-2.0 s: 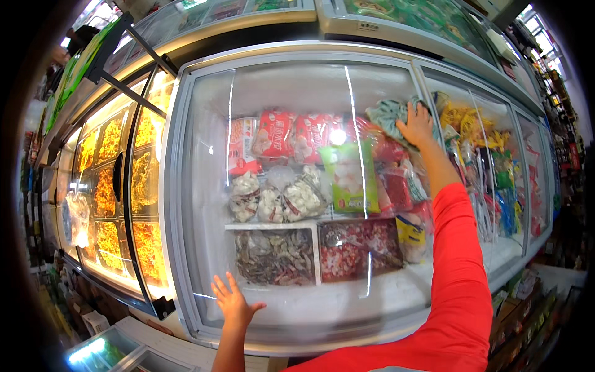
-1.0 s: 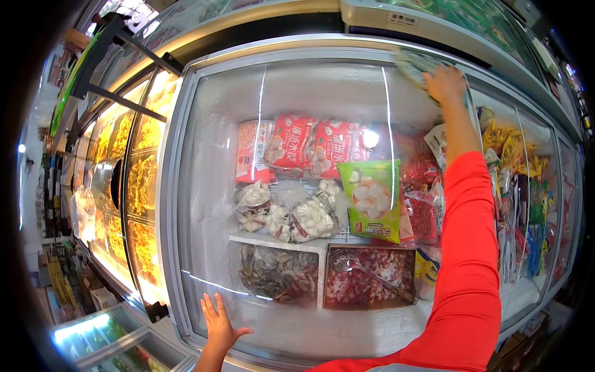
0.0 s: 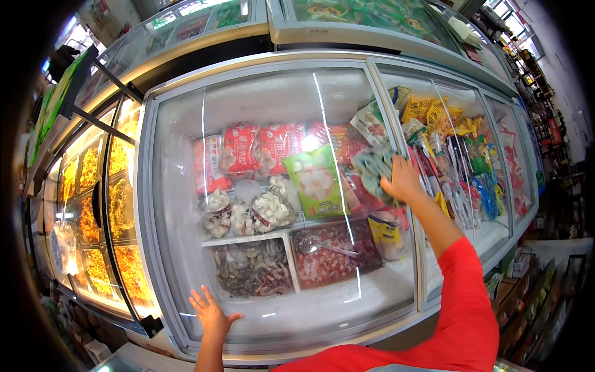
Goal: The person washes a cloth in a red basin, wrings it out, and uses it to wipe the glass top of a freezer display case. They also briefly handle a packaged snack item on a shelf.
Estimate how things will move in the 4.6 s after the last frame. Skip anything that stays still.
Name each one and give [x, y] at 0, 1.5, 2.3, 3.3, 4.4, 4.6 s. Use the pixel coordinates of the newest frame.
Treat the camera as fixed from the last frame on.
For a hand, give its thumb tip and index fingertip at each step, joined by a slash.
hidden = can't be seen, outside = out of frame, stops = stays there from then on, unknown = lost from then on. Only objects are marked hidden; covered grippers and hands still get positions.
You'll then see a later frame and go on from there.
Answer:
grey-green cloth: [375, 169] [189, 292] [169, 146] hidden [365, 324] [286, 338]
left hand: [242, 319]/[200, 287] [236, 330]/[223, 308] [196, 364]/[195, 359] outside/[198, 366] outside outside
right hand: [384, 179]/[396, 157] [199, 297]/[175, 280] [170, 144]/[160, 133] [189, 313]/[176, 301] [374, 332]/[358, 319] [291, 346]/[277, 337]

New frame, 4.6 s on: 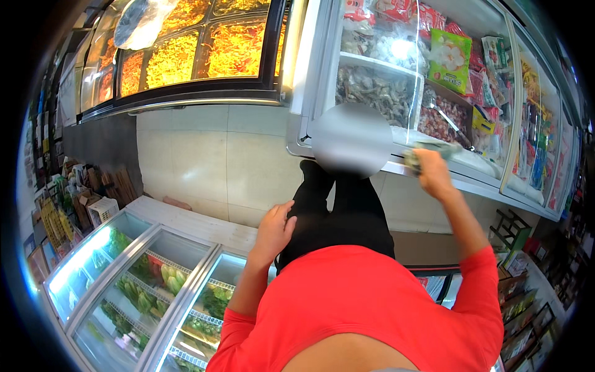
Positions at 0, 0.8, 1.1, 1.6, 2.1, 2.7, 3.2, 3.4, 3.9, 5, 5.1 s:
grey-green cloth: [426, 155] [312, 139] [391, 157] [419, 141] [315, 116] [405, 155] [491, 179] [494, 180] [486, 194] [466, 154] [450, 159]
left hand: [293, 219]/[292, 204] [287, 214]/[282, 199] [271, 216]/[266, 201] [263, 216]/[260, 202] [273, 221]/[273, 205] [378, 196]/[388, 181] [447, 200]/[454, 192] [447, 194]/[455, 185] [479, 177]/[477, 155] [411, 146]/[409, 132] [385, 167]/[388, 153]
right hand: [423, 168]/[416, 152] [334, 173]/[327, 168] [416, 188]/[410, 183] [425, 155]/[431, 123] [294, 148]/[293, 123] [411, 180]/[406, 172] [495, 201]/[494, 192] [491, 200]/[497, 189] [503, 192]/[493, 177] [471, 196]/[473, 191] [454, 199]/[458, 195]

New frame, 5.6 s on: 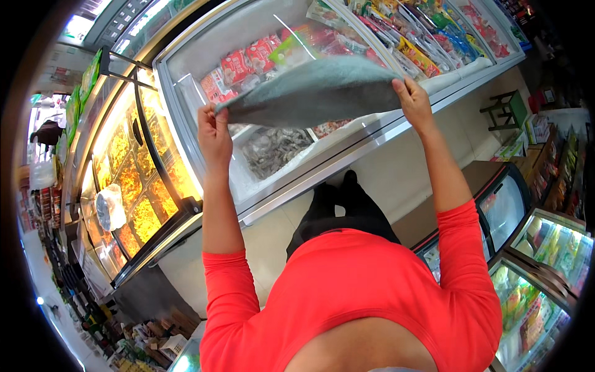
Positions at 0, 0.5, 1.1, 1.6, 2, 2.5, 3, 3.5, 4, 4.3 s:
grey-green cloth: [311, 93] [316, 92] [289, 122] [293, 141] [268, 91] [271, 181] [280, 170] [260, 187] [296, 170] [330, 147]
left hand: [223, 112]/[220, 111] [210, 78]/[213, 59] [240, 165]/[234, 148] [258, 187]/[250, 175] [186, 117]/[179, 106] [227, 222]/[221, 209] [307, 189]/[297, 173] [281, 216]/[276, 194] [322, 189]/[326, 172] [356, 167]/[360, 149]
right hand: [392, 85]/[392, 86] [391, 24]/[389, 25] [361, 147]/[359, 140] [343, 156]/[351, 157] [341, 50]/[337, 47] [354, 172]/[359, 168] [321, 192]/[309, 175] [375, 162]/[372, 152] [405, 164]/[404, 156] [424, 168]/[423, 161]

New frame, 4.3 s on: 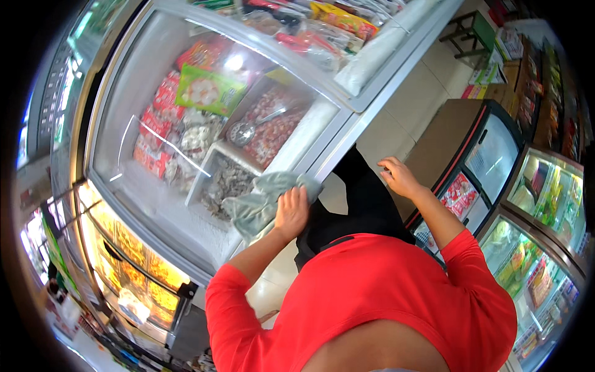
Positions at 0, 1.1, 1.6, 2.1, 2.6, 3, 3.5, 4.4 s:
grey-green cloth: [268, 200] [263, 212] [317, 133] [324, 127] [318, 93] [317, 103] [321, 102] [259, 191]
sliding glass freezer lid: [325, 28] [325, 28] [325, 28] [325, 28] [325, 28] [325, 28] outside [260, 25]
left hand: [304, 206]/[301, 187] [295, 219]/[289, 203] [359, 128]/[363, 114] [366, 129]/[366, 112] [355, 98]/[351, 83] [356, 100]/[349, 90] [366, 101]/[360, 91] [252, 196]/[252, 185]
right hand: [383, 174]/[380, 165] [369, 177]/[366, 169] [391, 197]/[390, 190] [388, 149]/[387, 142] [417, 147]/[415, 139] [362, 96]/[360, 84] [295, 67]/[299, 59] [217, 153]/[215, 146]

